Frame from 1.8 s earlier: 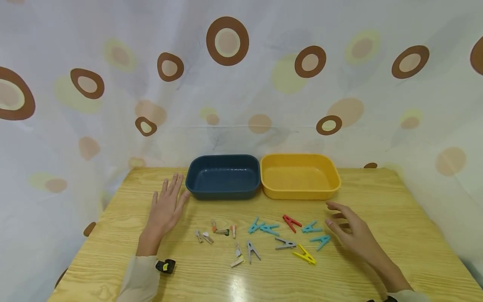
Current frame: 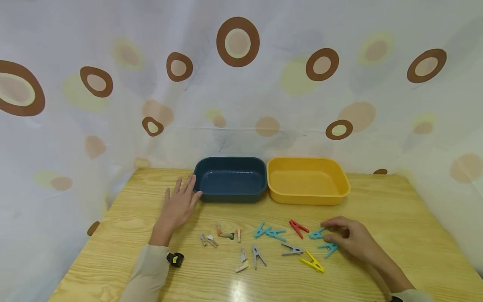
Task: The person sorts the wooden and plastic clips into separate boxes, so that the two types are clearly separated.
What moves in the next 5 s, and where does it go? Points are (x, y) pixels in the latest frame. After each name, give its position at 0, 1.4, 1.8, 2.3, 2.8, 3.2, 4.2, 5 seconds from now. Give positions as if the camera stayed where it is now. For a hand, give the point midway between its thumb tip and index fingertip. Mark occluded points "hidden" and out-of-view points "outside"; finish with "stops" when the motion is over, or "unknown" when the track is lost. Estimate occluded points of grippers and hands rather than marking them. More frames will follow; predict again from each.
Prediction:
light blue plastic clothespin: (317, 235) (288, 210) (268, 198) (253, 187) (234, 180) (224, 179) (214, 182) (215, 190)
right hand: (325, 227) (297, 207) (280, 196) (263, 186) (245, 179) (235, 178) (224, 180) (224, 178)

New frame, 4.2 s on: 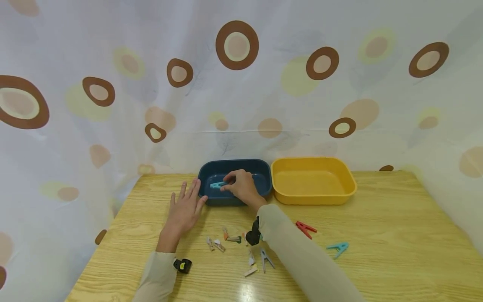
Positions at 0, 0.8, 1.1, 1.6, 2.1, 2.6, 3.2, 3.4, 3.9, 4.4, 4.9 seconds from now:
right hand: (228, 184) (229, 182) (233, 179) (250, 183) (273, 196) (296, 208) (322, 224) (330, 228) (340, 236) (344, 244) (344, 243)

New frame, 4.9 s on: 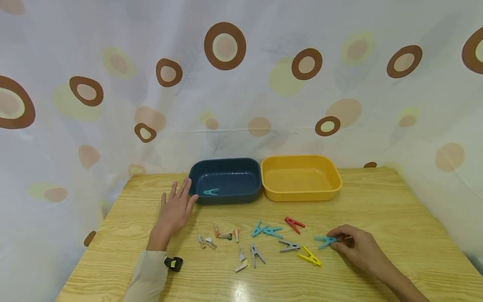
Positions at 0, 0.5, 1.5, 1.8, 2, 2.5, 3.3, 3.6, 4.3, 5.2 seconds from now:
light blue plastic clothespin: (326, 241) (316, 233) (275, 210) (262, 200) (257, 194) (245, 186) (235, 183) (232, 183) (231, 183) (234, 191)
right hand: (331, 236) (321, 230) (281, 208) (271, 200) (265, 193) (254, 185) (244, 181) stops

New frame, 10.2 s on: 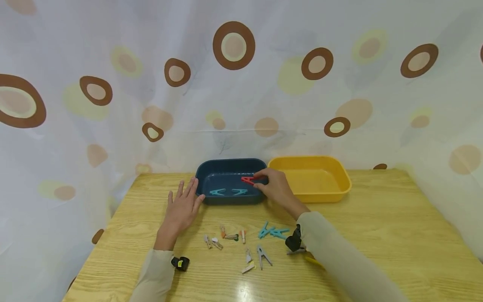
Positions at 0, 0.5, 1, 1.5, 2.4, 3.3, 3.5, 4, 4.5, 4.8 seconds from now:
red plastic clothespin: (249, 180) (240, 178) (238, 178) (241, 184) stops
right hand: (259, 180) (250, 178) (247, 178) (248, 177) (256, 177) (281, 202) (288, 210) (305, 235) (315, 254) (319, 257)

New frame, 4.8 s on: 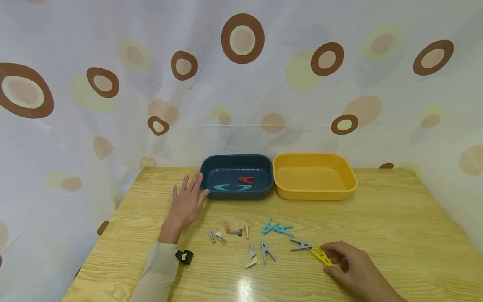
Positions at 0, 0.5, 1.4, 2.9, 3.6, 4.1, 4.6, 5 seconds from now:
yellow plastic clothespin: (322, 258) (326, 256) (299, 235) (252, 201) (240, 186) (230, 179) (222, 177) (220, 175)
right hand: (323, 254) (328, 256) (304, 234) (260, 201) (249, 187) (239, 179) (232, 177) (230, 175)

